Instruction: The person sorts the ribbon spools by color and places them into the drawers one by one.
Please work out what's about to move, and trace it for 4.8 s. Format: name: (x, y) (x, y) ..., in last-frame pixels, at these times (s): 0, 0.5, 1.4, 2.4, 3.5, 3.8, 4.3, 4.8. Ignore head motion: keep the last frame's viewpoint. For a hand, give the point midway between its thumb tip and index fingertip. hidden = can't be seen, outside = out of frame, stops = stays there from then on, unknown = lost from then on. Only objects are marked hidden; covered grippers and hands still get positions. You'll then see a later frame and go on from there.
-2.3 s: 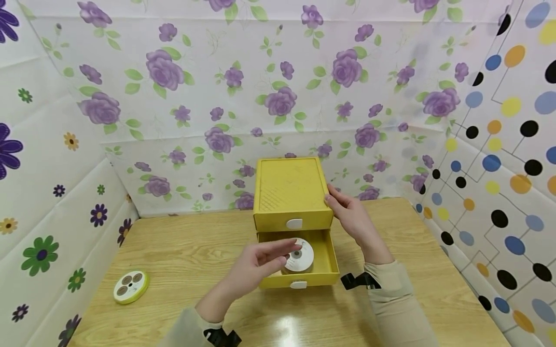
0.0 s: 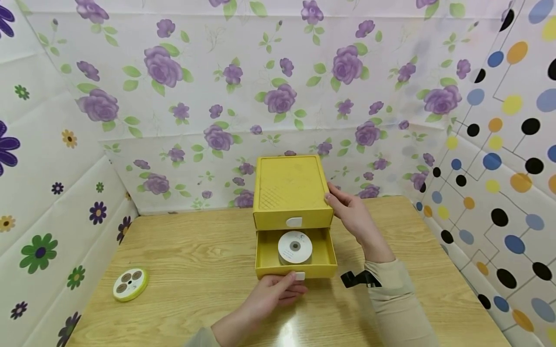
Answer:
yellow drawer with white tab: (304, 267) (303, 264) (302, 254) (302, 242) (301, 235) stops
white ribbon spool: (295, 247) (294, 243) (293, 235) (294, 232) hidden hidden hidden hidden
left hand: (296, 275) (294, 270) (294, 259) (293, 247) (293, 239) (293, 239) (293, 239) (290, 254)

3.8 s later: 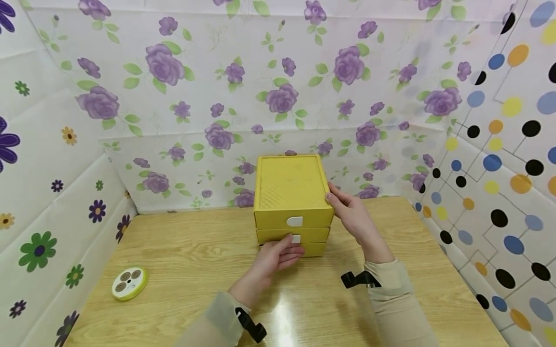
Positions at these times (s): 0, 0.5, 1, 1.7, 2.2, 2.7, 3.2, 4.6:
yellow drawer with white tab: (309, 250) (309, 250) (309, 250) (303, 248) (301, 249) (299, 255) (297, 264) (296, 275)
left hand: (293, 239) (293, 238) (291, 254) (292, 252) (293, 252) (293, 259) (294, 276) (293, 306)

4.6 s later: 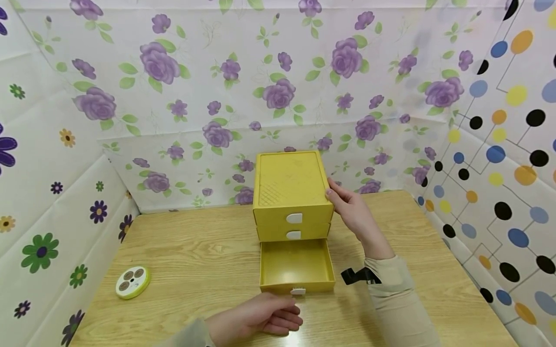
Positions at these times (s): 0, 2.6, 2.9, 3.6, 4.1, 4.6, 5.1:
yellow ribbon spool with white face: (133, 281) hidden (141, 276) (161, 271) (182, 265) (196, 262) (218, 260)

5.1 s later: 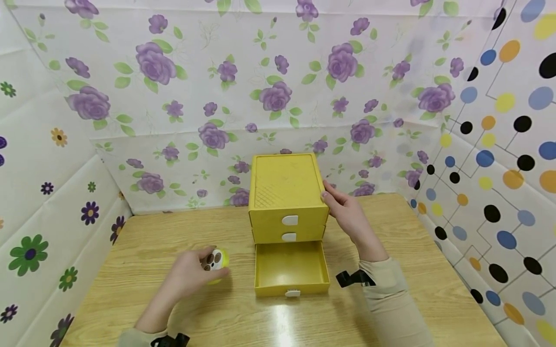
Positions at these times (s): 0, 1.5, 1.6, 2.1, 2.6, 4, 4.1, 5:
yellow ribbon spool with white face: (214, 262) (281, 263) (284, 264) (291, 263) stops
left hand: (221, 255) (287, 259) (289, 259) (296, 258) (299, 257) (297, 264) stops

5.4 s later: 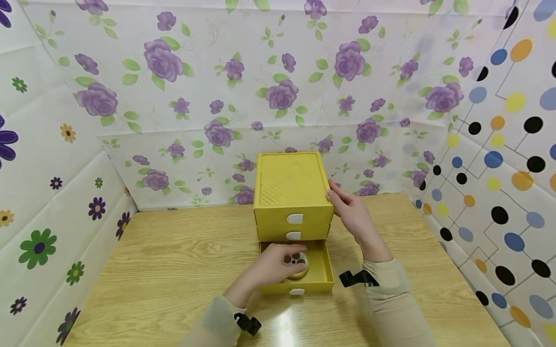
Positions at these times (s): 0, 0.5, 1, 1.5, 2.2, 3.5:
yellow drawer with white tab: (305, 277) (305, 277) (305, 277) (301, 278) (302, 278) (300, 260)
yellow ribbon spool with white face: (295, 262) (295, 262) (295, 262) (295, 262) (294, 261) (292, 245)
left hand: (304, 256) (306, 282) (304, 312) (297, 296) (296, 288) (294, 265)

